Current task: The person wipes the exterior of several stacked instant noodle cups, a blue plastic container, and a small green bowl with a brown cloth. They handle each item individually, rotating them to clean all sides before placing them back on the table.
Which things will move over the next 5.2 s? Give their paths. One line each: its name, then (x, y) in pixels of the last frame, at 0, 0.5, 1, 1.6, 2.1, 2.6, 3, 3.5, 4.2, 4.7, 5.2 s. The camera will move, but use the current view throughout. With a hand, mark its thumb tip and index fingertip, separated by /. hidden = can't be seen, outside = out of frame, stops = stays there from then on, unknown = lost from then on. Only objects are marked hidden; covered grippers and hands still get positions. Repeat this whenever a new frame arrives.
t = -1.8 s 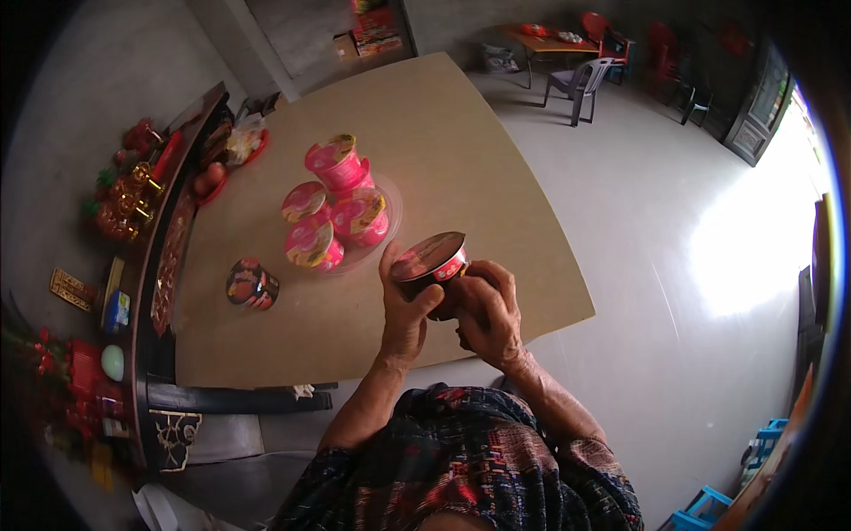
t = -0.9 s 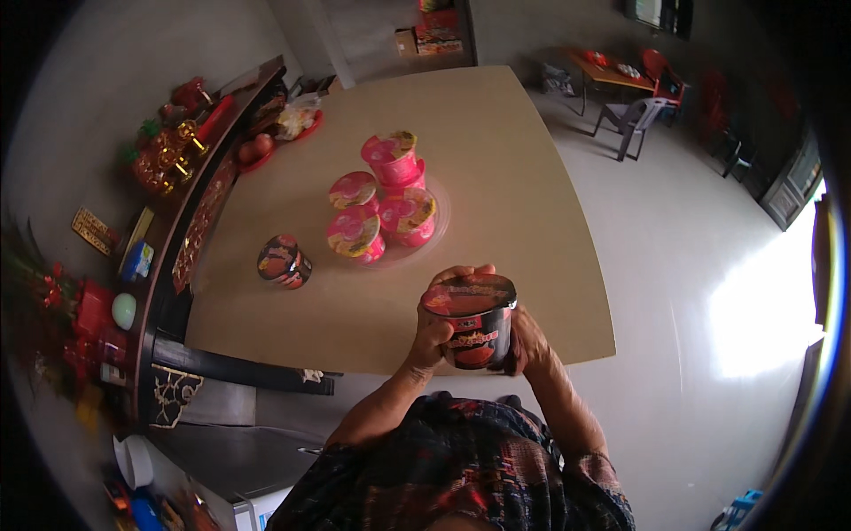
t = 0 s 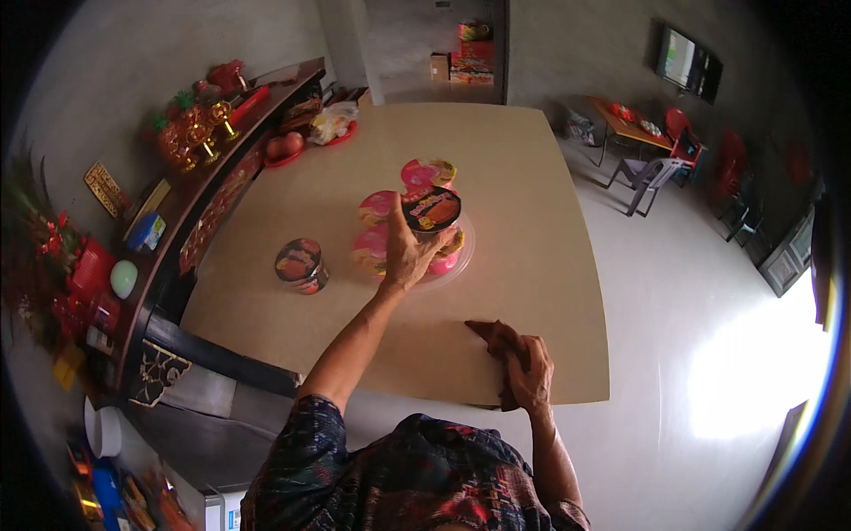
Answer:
black instant noodle cup: (302, 265) (302, 265) (303, 268) (479, 330) (486, 343) (505, 336) (495, 341) (505, 333) (484, 345) (490, 350) (488, 318)
brown cloth: (501, 348) (508, 346) (506, 345) (498, 330) (502, 336) (483, 358) (516, 334) (481, 352) (498, 322) (494, 339) (521, 320)
left hand: (456, 233)/(399, 193) (312, 256)/(239, 254) (323, 283)/(289, 265) (492, 367)/(473, 312) (504, 375)/(486, 309) (502, 362)/(494, 316) (504, 376)/(492, 312) (504, 364)/(493, 316) (509, 369)/(497, 319) (512, 372)/(492, 314) (502, 346)/(472, 292)
right hand: (514, 355)/(518, 340) (523, 355)/(527, 336) (520, 354)/(523, 334) (475, 367)/(475, 352) (498, 308)/(496, 298) (484, 385)/(472, 365) (519, 308)/(520, 292) (484, 374)/(472, 355) (492, 337)/(489, 314) (477, 298)/(483, 296) (531, 313)/(535, 291)

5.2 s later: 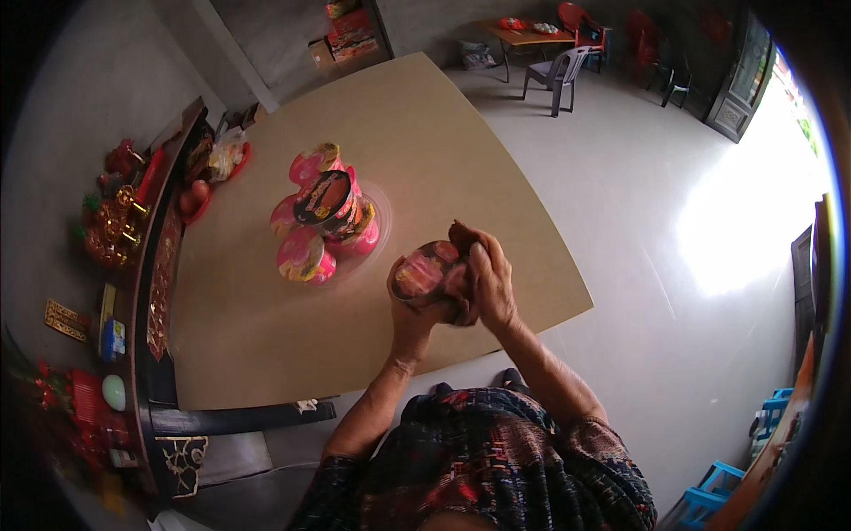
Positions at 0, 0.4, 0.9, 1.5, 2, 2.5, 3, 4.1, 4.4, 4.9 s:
black instant noodle cup: (431, 276) (435, 269) (437, 261) (433, 258) (455, 267) (429, 285) (446, 302) (423, 260) (446, 272) (453, 295)
brown cloth: (463, 265) (470, 276) (470, 267) (461, 278) (492, 245) (467, 297) (472, 276) (459, 287) (471, 250) (494, 277)
left hand: (455, 298)/(406, 257) (445, 281)/(440, 250) (439, 289)/(426, 252) (413, 269)/(422, 239) (418, 276)/(437, 256) (418, 292)/(438, 266) (425, 304)/(421, 247) (424, 280)/(398, 238) (446, 293)/(405, 233) (458, 330)/(421, 250)
right hand: (470, 254)/(465, 230) (478, 246)/(470, 223) (473, 251)/(481, 213) (476, 257)/(478, 236) (491, 244)/(494, 218) (462, 275)/(456, 251) (456, 256)/(441, 245) (478, 271)/(478, 237) (453, 259)/(455, 237) (505, 254)/(495, 239)

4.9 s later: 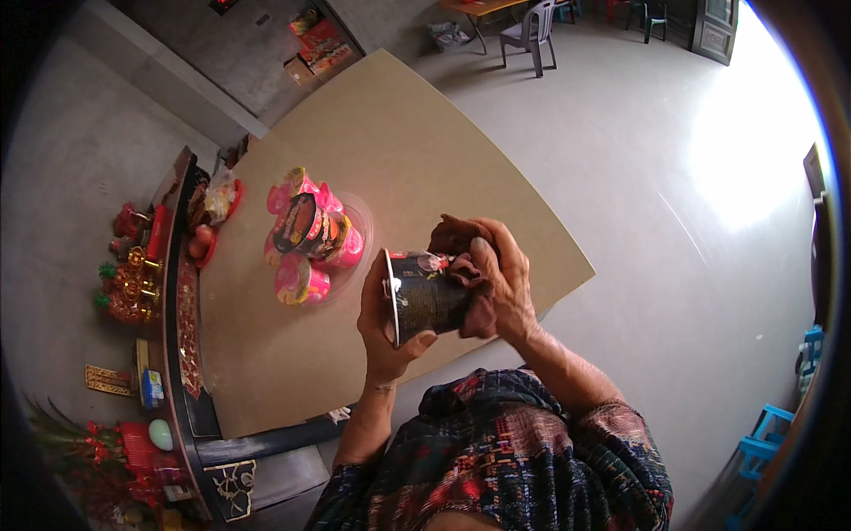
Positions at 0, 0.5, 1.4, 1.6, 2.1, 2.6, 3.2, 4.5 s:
black instant noodle cup: (425, 295) (425, 312) (403, 290) (399, 297) (385, 279) (381, 290) (419, 312) (258, 249)
brown cloth: (467, 268) (456, 303) (437, 321) (442, 301) (437, 283) (431, 315) hidden (421, 315)
left hand: (435, 330)/(387, 255) (445, 352)/(404, 272) (423, 315)/(378, 268) (418, 321)/(372, 269) (390, 298)/(343, 261) (410, 323)/(373, 263) (460, 351)/(395, 270) (282, 246)/(247, 243)
right hand: (471, 243)/(462, 227) (438, 266)/(422, 255) (441, 306)/(441, 271) (441, 275)/(433, 248) (413, 300)/(410, 271) (441, 303)/(434, 269) (443, 313)/(426, 266) (424, 298)/(415, 278)

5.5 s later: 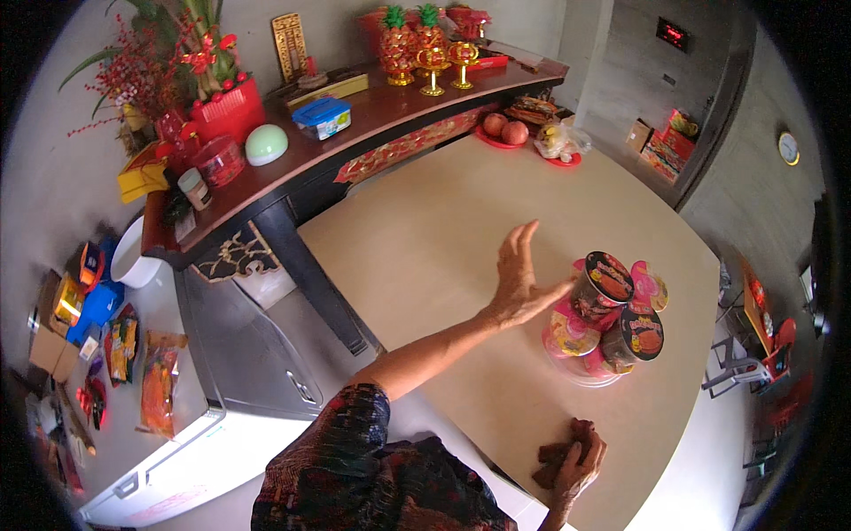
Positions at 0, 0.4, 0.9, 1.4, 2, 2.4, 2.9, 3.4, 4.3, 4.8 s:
brown cloth: (561, 455) (539, 435) (542, 434) (528, 401) (525, 396) (568, 421) (564, 420) (563, 397) (561, 408) (588, 419)
plastic container with blue lid: (322, 117) (322, 117) (328, 114) (342, 115) (464, 314) (525, 423) (559, 430) (576, 435) (573, 438) (567, 439)
left hand: (564, 287)/(532, 222) (413, 218)/(370, 190) (341, 127)/(299, 105) (345, 131)/(323, 102) (449, 357)/(450, 277) (495, 457)/(528, 389) (539, 462)/(561, 390) (549, 454)/(568, 384) (539, 459)/(559, 386) (538, 466)/(570, 393)
right hand: (578, 445)/(589, 431) (542, 436)/(561, 415) (552, 430)/(573, 412) (542, 398)/(564, 378) (540, 391)/(557, 372) (578, 416)/(595, 401) (564, 431)/(574, 415) (539, 432)/(551, 413) (534, 437)/(546, 419) (602, 413)/(608, 408)

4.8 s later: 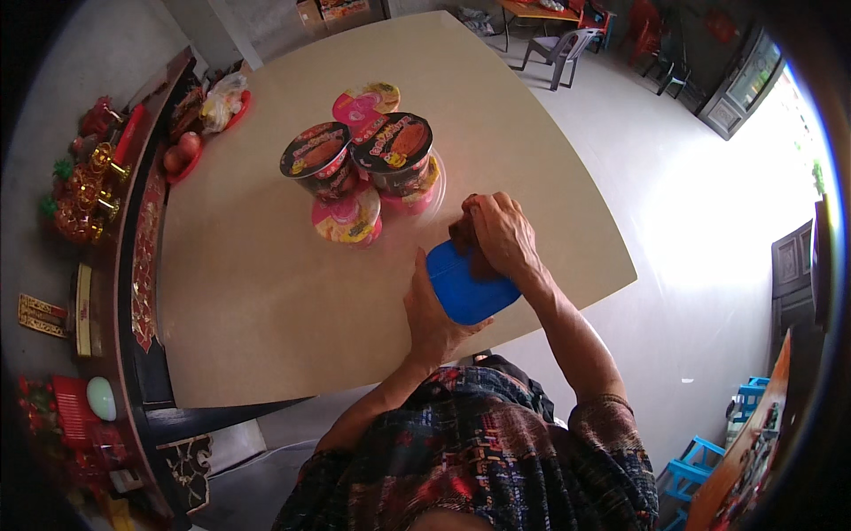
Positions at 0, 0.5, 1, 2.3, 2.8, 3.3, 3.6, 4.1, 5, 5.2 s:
brown cloth: (469, 239) (465, 253) (502, 269) (503, 241) (536, 303) (526, 264) (518, 283) (498, 234) (509, 245) (517, 261)
plastic container with blue lid: (471, 279) (466, 282) (463, 280) (474, 298) (480, 284) (480, 316) (455, 277) (463, 278) (486, 263) (491, 262)
left hand: (489, 315)/(421, 249) (489, 312)/(433, 253) (489, 316)/(424, 255) (465, 302)/(440, 257) (446, 283)/(453, 257) (478, 320)/(456, 262) (453, 274)/(445, 254) (459, 274)/(442, 252) (482, 240)/(471, 225) (480, 238)/(470, 223)
right hand: (472, 222)/(472, 212) (467, 252)/(459, 236) (501, 252)/(489, 222) (501, 268)/(487, 240) (549, 291)/(525, 266) (547, 260)/(527, 241) (521, 288)/(521, 260) (508, 222)/(494, 212) (511, 249)/(505, 224) (524, 293)/(518, 264)

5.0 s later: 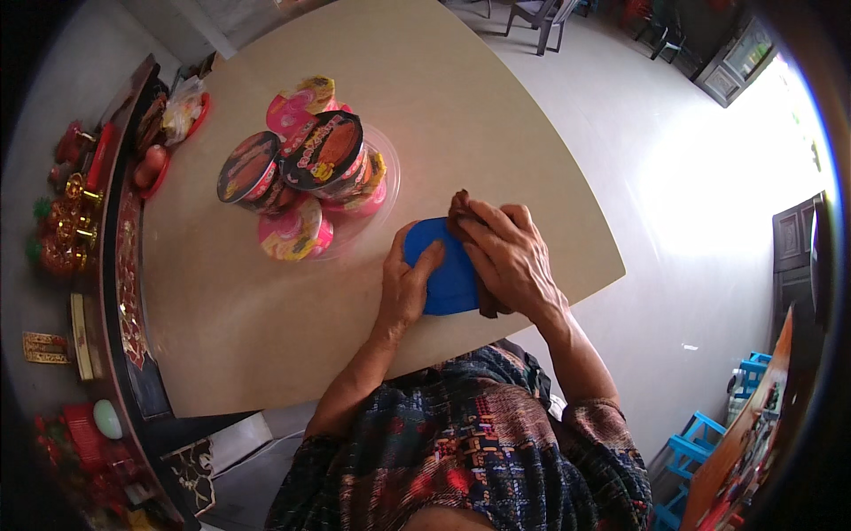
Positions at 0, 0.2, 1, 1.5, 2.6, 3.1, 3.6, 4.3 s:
brown cloth: (471, 248) (479, 267) (466, 270) (435, 230) (469, 239) (452, 301) (442, 271) (468, 270)
left hand: (441, 243)/(431, 223) (439, 240)/(430, 222) (429, 236)/(433, 222) (408, 228)/(437, 214) (412, 234)/(435, 222) (413, 229)/(434, 223) (409, 236)/(432, 223) (450, 278)/(434, 227)
right hand: (474, 252)/(466, 225) (489, 301)/(480, 272) (479, 306)/(464, 284) (443, 268)/(426, 249) (466, 244)/(466, 213) (486, 321)/(458, 316) (457, 289)/(434, 266) (467, 253)/(452, 236)

